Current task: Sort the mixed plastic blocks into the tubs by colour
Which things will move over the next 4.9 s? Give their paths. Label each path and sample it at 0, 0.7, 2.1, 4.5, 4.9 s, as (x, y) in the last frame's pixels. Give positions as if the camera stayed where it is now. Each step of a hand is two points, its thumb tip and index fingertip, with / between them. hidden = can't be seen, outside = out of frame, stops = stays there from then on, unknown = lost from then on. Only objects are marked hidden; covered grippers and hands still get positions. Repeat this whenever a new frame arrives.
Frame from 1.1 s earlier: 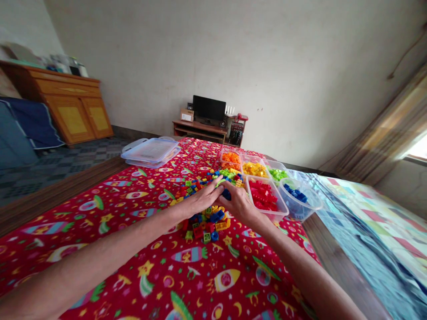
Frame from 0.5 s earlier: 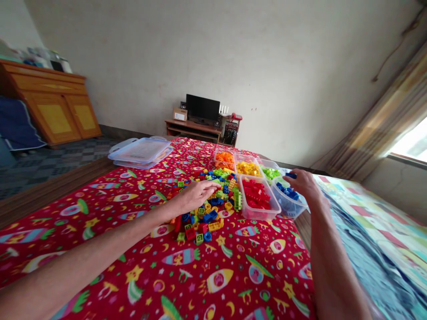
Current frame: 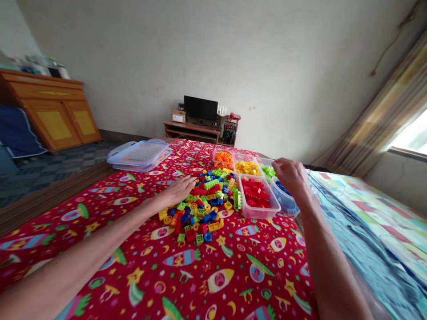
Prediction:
right hand: (274, 163)/(272, 165) (238, 188)/(235, 190) (209, 180)/(207, 176) (269, 164)/(262, 162) (258, 159)/(252, 157)

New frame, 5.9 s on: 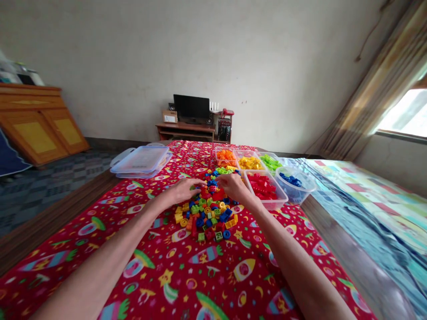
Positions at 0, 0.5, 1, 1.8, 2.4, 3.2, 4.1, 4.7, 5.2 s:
bunch of red blocks: (206, 192) (205, 189) (209, 186) (217, 182) (226, 179) (267, 178) hidden hidden hidden
left hand: (202, 190)/(206, 187) (202, 183)/(204, 184) (213, 194)/(218, 193) (214, 183)/(216, 180) (212, 178)/(214, 173) (202, 197)/(209, 196) (207, 187)/(207, 189) (210, 188)/(212, 183) (212, 184)/(214, 178)
right hand: (222, 184)/(213, 183) (216, 198)/(209, 197) (226, 179)/(223, 176) (218, 175)/(214, 180) (222, 171)/(220, 176) (268, 175)/(263, 179) (250, 169)/(244, 170) (228, 192)/(220, 191) (213, 184)/(207, 177)

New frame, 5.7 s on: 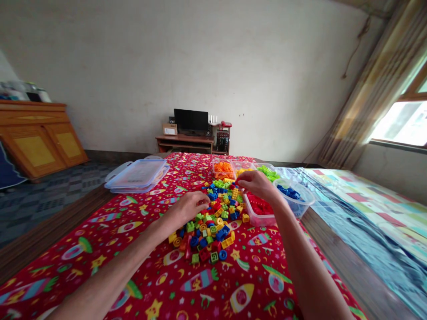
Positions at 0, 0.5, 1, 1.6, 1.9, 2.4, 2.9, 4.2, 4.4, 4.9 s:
bunch of red blocks: (239, 187) (261, 190) hidden hidden hidden hidden hidden hidden hidden hidden
bunch of red blocks: hidden hidden hidden (202, 197) (199, 199) (205, 198) (237, 179) hidden hidden hidden
bunch of yellow blocks: hidden hidden hidden hidden hidden (174, 235) (174, 235) (191, 213) (200, 204) (205, 197)
left hand: (208, 204)/(209, 205) (208, 213)/(214, 209) (208, 215)/(211, 215) (203, 201)/(201, 197) (199, 194)/(201, 193) (202, 186)/(207, 190) (198, 201)/(200, 199) (194, 218)/(195, 211) (206, 208)/(208, 203) (204, 201)/(212, 194)
right hand: (239, 183)/(235, 186) (263, 192)/(259, 193) (236, 193)/(233, 191) (217, 206)/(212, 206) (220, 206)/(213, 203) (210, 201)/(202, 194) (237, 182)/(231, 179) (233, 188)/(231, 189) (226, 195)/(223, 196) (215, 206)/(215, 202)

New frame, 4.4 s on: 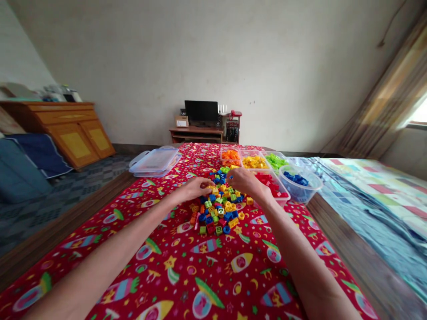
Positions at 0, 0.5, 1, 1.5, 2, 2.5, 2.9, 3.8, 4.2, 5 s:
bunch of yellow blocks: (207, 187) (211, 181) (210, 183) (214, 184) (216, 181) (228, 171) (249, 159) hidden hidden hidden
pile of mixed coloured blocks: (220, 201) (220, 201) (220, 201) (220, 201) (220, 201) (220, 201) (220, 201) (218, 197) (217, 191) (220, 192)
left hand: (212, 190)/(214, 186) (210, 184)/(218, 179) (206, 184)/(214, 180) (206, 192)/(210, 191) (215, 182)/(211, 180) (193, 174)/(198, 172) (192, 179)/(196, 178) (195, 179)/(200, 178) stops
right hand: (230, 179)/(228, 180) (221, 189)/(220, 185) (224, 183)/(222, 179) (222, 186)/(219, 188) (209, 185)/(208, 181) (227, 177)/(225, 176) (246, 155)/(250, 150) (203, 245)/(192, 237) (214, 198)/(208, 196) (189, 229)/(187, 228)

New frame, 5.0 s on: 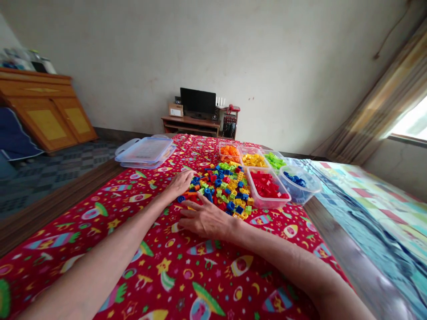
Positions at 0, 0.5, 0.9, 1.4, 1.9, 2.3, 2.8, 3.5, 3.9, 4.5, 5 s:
bunch of lime green blocks: hidden hidden hidden (204, 185) (216, 177) (221, 176) (231, 171) (234, 172) (232, 174) (227, 184) (232, 180)
left hand: (192, 173)/(197, 174) (193, 174)/(197, 176) (203, 181)/(205, 180) (203, 190)/(210, 185) (218, 179)/(216, 172) (220, 175)/(221, 181) (220, 178)/(218, 176) (222, 195)/(225, 193) (219, 192)/(217, 188) (227, 183)/(231, 169) (217, 183)/(220, 185)
right hand: (184, 229)/(182, 227) (229, 180)/(226, 184) (235, 177)/(233, 181) (230, 180)/(230, 184) (218, 186)/(215, 171) (220, 180)/(220, 176) (231, 163)/(230, 171) (230, 166)/(230, 173) (227, 170)/(227, 176) (224, 168)/(220, 179) (230, 164)/(229, 176)

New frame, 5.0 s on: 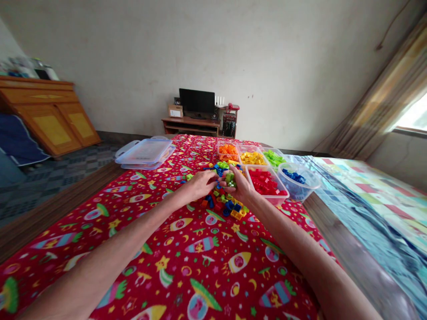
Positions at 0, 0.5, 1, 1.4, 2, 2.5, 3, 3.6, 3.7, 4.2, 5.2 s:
bunch of lime green blocks: (230, 179) (235, 175) (227, 180) (234, 177) (238, 175) (268, 152) hidden hidden hidden hidden hidden
left hand: (215, 182)/(218, 184) (217, 188)/(216, 190) (218, 176)/(222, 169) (185, 165)/(190, 165) (190, 173)/(192, 176) (190, 173)/(191, 178) (189, 173)/(192, 177) (189, 174)/(192, 179) (189, 174)/(192, 179) (192, 175)/(193, 175) (196, 177)/(200, 171)
right hand: (227, 162)/(226, 174) (232, 164)/(232, 170) (219, 173)/(222, 177) (227, 169)/(233, 171) (242, 154)/(233, 166) (263, 145)/(264, 151) (273, 139)/(276, 145) (231, 159)/(231, 168) (224, 165)/(223, 172) (224, 175)/(222, 182) (218, 176)/(218, 183)

